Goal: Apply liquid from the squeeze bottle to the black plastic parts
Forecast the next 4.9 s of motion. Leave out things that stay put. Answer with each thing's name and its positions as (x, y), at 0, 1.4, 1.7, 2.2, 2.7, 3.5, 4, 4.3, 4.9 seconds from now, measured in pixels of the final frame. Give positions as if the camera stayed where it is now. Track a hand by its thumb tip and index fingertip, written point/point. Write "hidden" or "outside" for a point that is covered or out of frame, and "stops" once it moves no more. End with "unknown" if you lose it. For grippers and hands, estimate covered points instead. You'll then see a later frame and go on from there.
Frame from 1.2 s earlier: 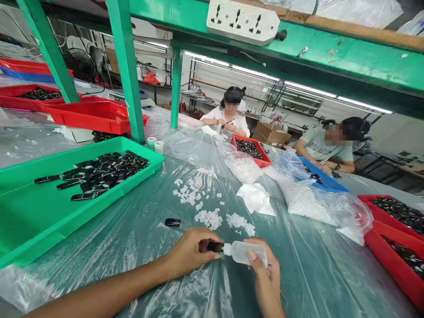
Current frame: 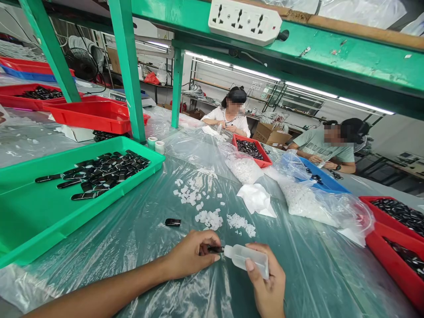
translucent squeeze bottle: (248, 259) (248, 255) (248, 255) (248, 255) (247, 257) (254, 244) stops
glossy black plastic part: (214, 249) (215, 247) (215, 247) (215, 246) (215, 247) (217, 236) stops
left hand: (221, 256)/(224, 251) (222, 255)/(226, 248) (222, 254)/(227, 248) (221, 254)/(226, 250) (220, 255)/(227, 249) (219, 238)/(224, 240) (213, 225)/(224, 233) (217, 231)/(223, 238) (220, 245)/(219, 240)
right hand: (248, 257)/(248, 252) (252, 250)/(247, 248) (252, 251)/(249, 248) (250, 252)/(248, 249) (249, 252)/(247, 251) (265, 237)/(254, 242) (267, 235)/(258, 242) (266, 235)/(258, 244) (264, 236)/(259, 247)

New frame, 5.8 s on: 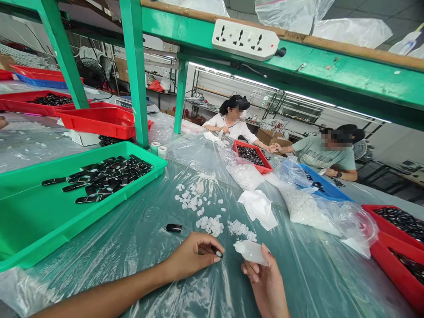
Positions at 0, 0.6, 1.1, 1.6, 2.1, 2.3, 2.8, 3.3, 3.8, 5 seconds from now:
translucent squeeze bottle: (252, 252) (249, 259) (247, 264) (248, 264) (247, 265) (248, 267) (249, 266) (248, 264) (248, 262) (254, 259)
right hand: (263, 243)/(251, 247) (255, 250)/(245, 251) (250, 260)/(248, 255) (248, 261)/(249, 256) (247, 265)/(247, 257) (246, 266)/(247, 259) (250, 263)/(249, 258) (250, 260)/(247, 257) (252, 257)/(248, 255) (260, 252)/(251, 250)

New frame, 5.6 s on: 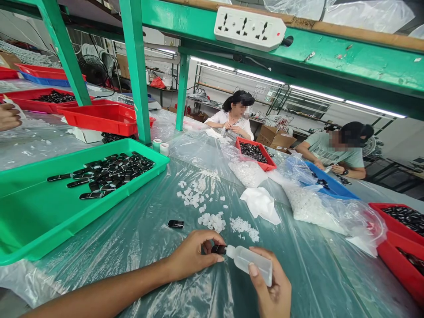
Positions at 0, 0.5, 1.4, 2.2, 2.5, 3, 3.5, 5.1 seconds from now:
translucent squeeze bottle: (251, 261) (250, 264) (257, 255) (251, 264) (252, 265) (252, 264) (252, 263) (279, 244)
right hand: (252, 262)/(252, 254) (251, 261)/(250, 255) (270, 248)/(254, 246) (252, 261)/(251, 256) (250, 264)/(251, 256) (253, 262)/(251, 256) (255, 257)/(251, 254) (267, 260)/(279, 269)

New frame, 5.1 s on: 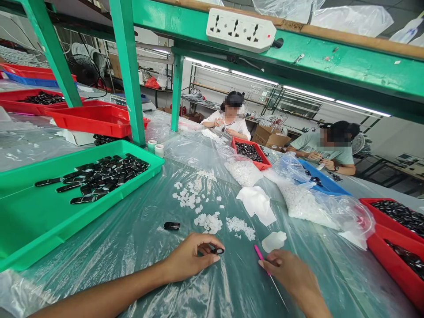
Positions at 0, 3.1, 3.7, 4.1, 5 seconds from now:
glossy black plastic part: (216, 250) (218, 255) (218, 255) (216, 252) (207, 224)
pink-handled needle tool: (264, 261) (259, 270) hidden hidden hidden
left hand: (221, 257)/(226, 252) (219, 259)/(229, 256) (218, 259)/(229, 255) (221, 257)/(229, 255) (214, 228)/(216, 230)
right hand: (263, 258)/(275, 267) (255, 272)/(254, 264) unknown

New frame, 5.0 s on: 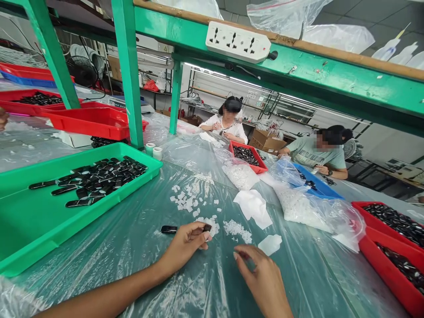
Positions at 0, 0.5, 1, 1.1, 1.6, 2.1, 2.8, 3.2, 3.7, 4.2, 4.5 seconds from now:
glossy black plastic part: (205, 228) (204, 233) (210, 239) (213, 244) (211, 247) (208, 247) (211, 243) (211, 248) stops
left hand: (212, 232)/(213, 234) (201, 218)/(212, 233) (214, 242)/(218, 243) (216, 249)/(220, 248) (218, 252)/(214, 265) (217, 251)/(218, 264) (217, 248)/(218, 255) (219, 253)/(225, 251) (219, 252)/(227, 249) (219, 251)/(222, 261) (219, 250)/(221, 257)
right hand: (239, 253)/(236, 253) (224, 235)/(215, 232) (231, 234)/(224, 229) (230, 240)/(224, 233) (223, 250)/(218, 238) (219, 258)/(215, 242) (240, 239)/(235, 242) (231, 248)/(227, 244) (225, 255)/(220, 244) (223, 257)/(219, 241) (220, 257)/(217, 241)

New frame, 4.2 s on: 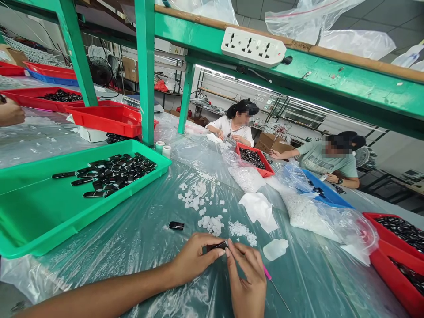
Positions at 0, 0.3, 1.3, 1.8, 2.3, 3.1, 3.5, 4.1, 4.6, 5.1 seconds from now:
white tissue: (258, 210) (258, 210) (258, 210) (258, 210) (266, 210) (261, 216) (274, 266) (231, 265) (228, 269) (230, 270)
left hand: (226, 249)/(229, 259) (226, 248)/(228, 256) (223, 251)/(224, 244) (155, 165)/(153, 148) (246, 207)/(262, 199) (240, 188)/(253, 197) (265, 254)/(283, 268) unknown
right hand: (229, 255)/(226, 239) (226, 255)/(224, 239) (232, 247)/(234, 237) (229, 262)/(222, 257) (215, 270)/(211, 279) (261, 251)/(269, 231) (260, 252)/(262, 231) (239, 264)/(226, 262) (230, 275)/(221, 264) (234, 276)/(223, 262)

